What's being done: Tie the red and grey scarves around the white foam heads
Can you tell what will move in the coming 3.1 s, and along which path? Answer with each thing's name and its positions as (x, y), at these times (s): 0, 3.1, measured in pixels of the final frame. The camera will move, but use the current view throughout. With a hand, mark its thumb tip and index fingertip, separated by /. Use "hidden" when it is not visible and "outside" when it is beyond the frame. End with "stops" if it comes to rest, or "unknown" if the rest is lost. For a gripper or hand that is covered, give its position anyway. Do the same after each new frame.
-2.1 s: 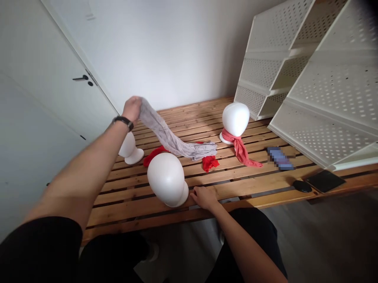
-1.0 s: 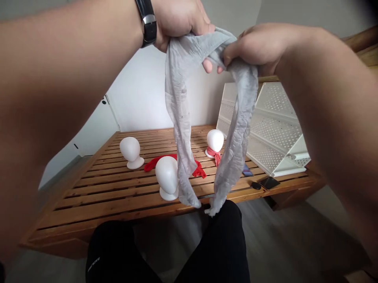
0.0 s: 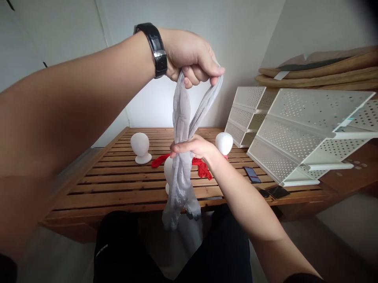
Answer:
grey scarf: (183, 145) (176, 203)
left hand: (223, 72)/(209, 82) (168, 199)/(171, 196)
right hand: (174, 149)/(175, 154) (192, 198)/(192, 198)

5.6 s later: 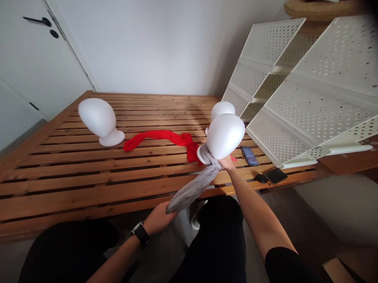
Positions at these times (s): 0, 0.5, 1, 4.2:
grey scarf: (200, 182) (218, 166) (217, 153) (209, 153)
white foam head: (224, 138) (236, 134) hidden (229, 135)
left hand: (177, 213)/(178, 212) (200, 176)/(200, 176) (203, 145)/(203, 137) (132, 148)/(130, 145)
right hand: (211, 156)/(214, 146) (231, 142)/(233, 138) unknown

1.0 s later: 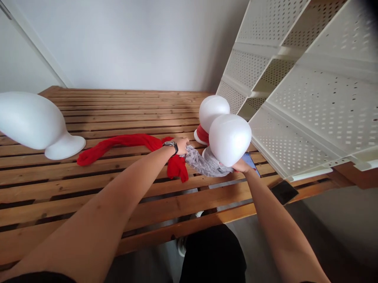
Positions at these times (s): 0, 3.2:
grey scarf: (206, 164) (190, 171)
bright red scarf: (145, 141) (152, 145)
left hand: (187, 153)/(188, 142) (86, 163)/(84, 159)

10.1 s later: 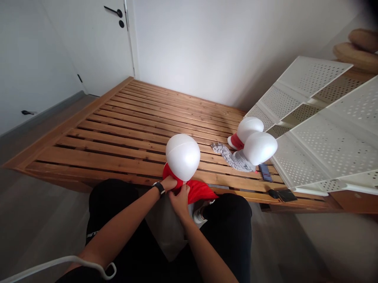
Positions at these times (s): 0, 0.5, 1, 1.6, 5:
bright red scarf: (190, 189) (179, 188) (177, 186) (169, 186) (192, 197)
white foam head: (182, 156) (182, 156) (182, 156) (182, 156) (217, 155)
left hand: (186, 183)/(187, 179) (182, 182)/(181, 182) (164, 178)/(163, 178) (176, 186)/(171, 194) unknown
right hand: (172, 191)/(178, 182) (193, 186)/(190, 185) (193, 186)/(190, 184) (179, 188)/(179, 183) (206, 155)/(222, 131)

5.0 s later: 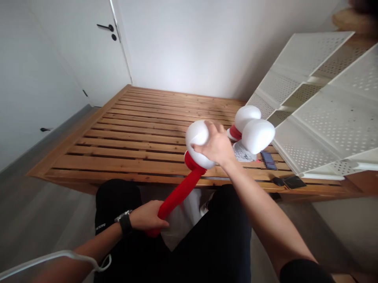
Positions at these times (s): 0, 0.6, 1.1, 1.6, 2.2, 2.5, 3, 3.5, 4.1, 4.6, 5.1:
bright red scarf: (184, 187) (238, 173) (238, 170) (235, 171) stops
white foam head: (201, 145) (280, 159) (274, 158) stops
right hand: (193, 147)/(206, 122) (277, 156)/(297, 140) (272, 156)/(286, 141) (272, 156)/(281, 143) (197, 187)/(199, 165) (196, 190)/(196, 166) stops

